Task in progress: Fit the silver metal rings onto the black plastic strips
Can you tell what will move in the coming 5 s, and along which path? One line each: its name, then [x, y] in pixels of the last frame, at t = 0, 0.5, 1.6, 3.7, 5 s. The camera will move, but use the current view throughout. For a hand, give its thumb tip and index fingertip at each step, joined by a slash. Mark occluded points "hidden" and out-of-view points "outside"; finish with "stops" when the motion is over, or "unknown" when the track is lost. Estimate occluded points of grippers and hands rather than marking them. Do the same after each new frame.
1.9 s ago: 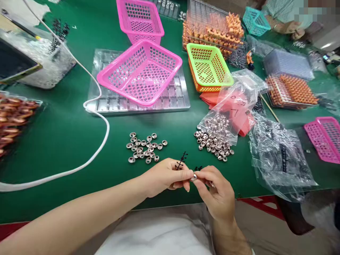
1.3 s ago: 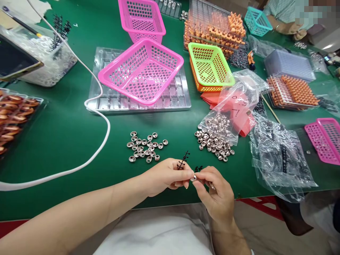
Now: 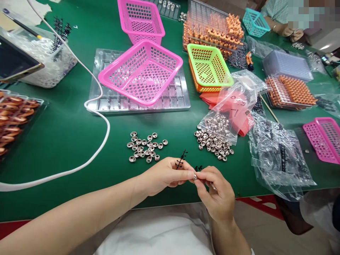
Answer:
black plastic strip: [181, 160] [178, 166] [180, 177] [162, 145] [186, 152]
metal tweezers: hidden [214, 210] [194, 201] hidden hidden
left hand: [199, 175]/[195, 179] [198, 184]/[198, 178] [195, 180]/[200, 177] [169, 147]/[169, 139] [187, 157]/[189, 158]
right hand: [198, 181]/[196, 177] [201, 184]/[200, 183] [198, 185]/[194, 181] unknown

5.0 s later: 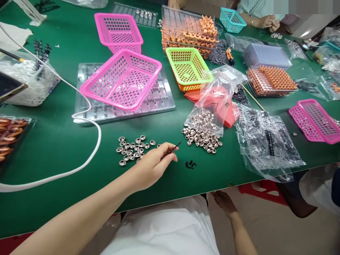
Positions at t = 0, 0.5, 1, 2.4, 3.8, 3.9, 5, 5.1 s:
black plastic strip: [173, 149] [173, 149] [179, 148] [178, 153] [179, 153] [179, 153] [179, 157] [180, 160]
silver metal ring: hidden hidden hidden [187, 159] [188, 163] [187, 163] [187, 166] [186, 169]
metal tweezers: hidden hidden hidden [187, 178] [225, 173] [223, 173] [226, 175] [227, 174]
left hand: [173, 153]/[177, 155] [174, 154]/[178, 154] [183, 151]/[185, 155] [190, 162]/[191, 155] [190, 166]/[190, 163] [190, 167]/[190, 162] [191, 170]/[193, 165] [189, 173]/[191, 168]

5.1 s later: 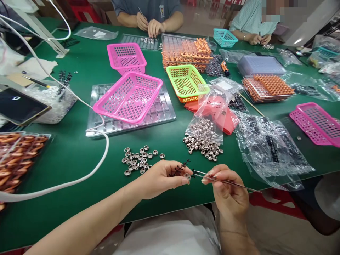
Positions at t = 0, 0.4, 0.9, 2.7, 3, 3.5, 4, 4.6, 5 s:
black plastic strip: [181, 168] [175, 163] [174, 163] [173, 162] [174, 163] [177, 168] [174, 176] stops
silver metal ring: [187, 177] [181, 172] [178, 170] [177, 170] [179, 170] [182, 171] hidden hidden hidden
metal tweezers: [226, 181] [216, 176] [210, 173] [203, 174] [220, 167] [215, 170] [205, 180] [204, 182] [203, 182]
left hand: [190, 181]/[193, 176] [185, 176]/[186, 172] [181, 173]/[183, 171] [184, 170]/[183, 167] [183, 173]/[184, 169] [183, 173]/[185, 174] [179, 178]/[184, 178] stops
right hand: [218, 183]/[217, 177] [206, 177]/[206, 171] [200, 172]/[200, 168] [196, 169]/[194, 172] [214, 163]/[212, 164] [206, 169]/[208, 167] [190, 179]/[190, 175] [190, 180]/[188, 177] [189, 180]/[188, 177]

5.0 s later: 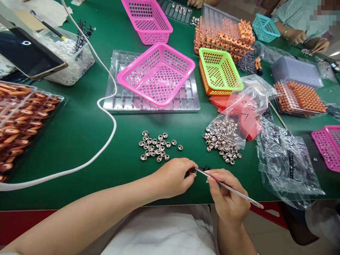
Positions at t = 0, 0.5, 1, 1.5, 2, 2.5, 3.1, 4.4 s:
metal tweezers: [229, 188] [228, 186] [227, 188] [225, 188] [228, 199] [226, 197] [222, 196] [220, 197]
left hand: [194, 174]/[198, 173] [193, 174]/[198, 174] [193, 172]/[197, 169] [194, 172]/[198, 172] [201, 187]/[202, 188] [200, 184]/[200, 183] [199, 178]/[199, 180] [198, 177]/[198, 180]
right hand: [209, 180]/[212, 178] [209, 180]/[212, 178] [208, 179]/[211, 178] [207, 180]/[209, 177] [209, 187]/[213, 186] [208, 186]/[211, 185] [207, 184]/[210, 183] [205, 183]/[205, 183]

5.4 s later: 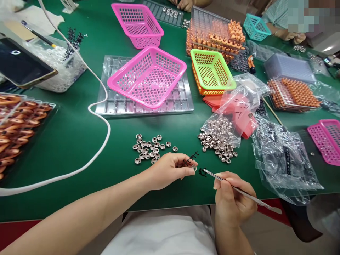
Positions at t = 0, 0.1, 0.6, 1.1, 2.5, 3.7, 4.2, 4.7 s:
black plastic strip: [190, 159] [190, 160] [190, 162] [189, 160] [200, 200] [222, 192] [219, 191] [225, 193]
metal tweezers: [241, 191] [237, 187] [231, 186] [231, 185] [277, 179] [278, 190] stops
left hand: [198, 172]/[197, 169] [198, 172]/[198, 168] [198, 173]/[198, 168] [197, 171]/[198, 167] [199, 200]/[207, 200] [222, 190]/[227, 191] stops
right hand: [222, 181]/[227, 182] [223, 180]/[228, 182] [216, 179]/[222, 180] [217, 178]/[221, 179] [289, 181]/[283, 179] [292, 193]/[284, 189] stops

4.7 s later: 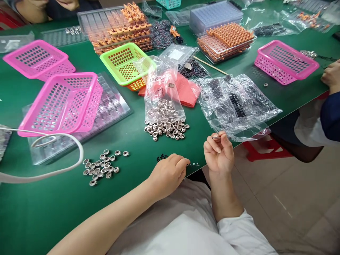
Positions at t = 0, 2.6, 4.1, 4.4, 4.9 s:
black plastic strip: [187, 166] [44, 15] [138, 158] stops
metal tweezers: [217, 138] [196, 127] [170, 159] [169, 158] [166, 160]
left hand: [182, 165]/[188, 165] [73, 37]/[71, 37] [145, 161]/[152, 156] stops
right hand: [223, 136]/[222, 135] [197, 128]/[199, 130] [162, 161]/[158, 159] [161, 161]/[158, 158] [158, 162]/[153, 159]

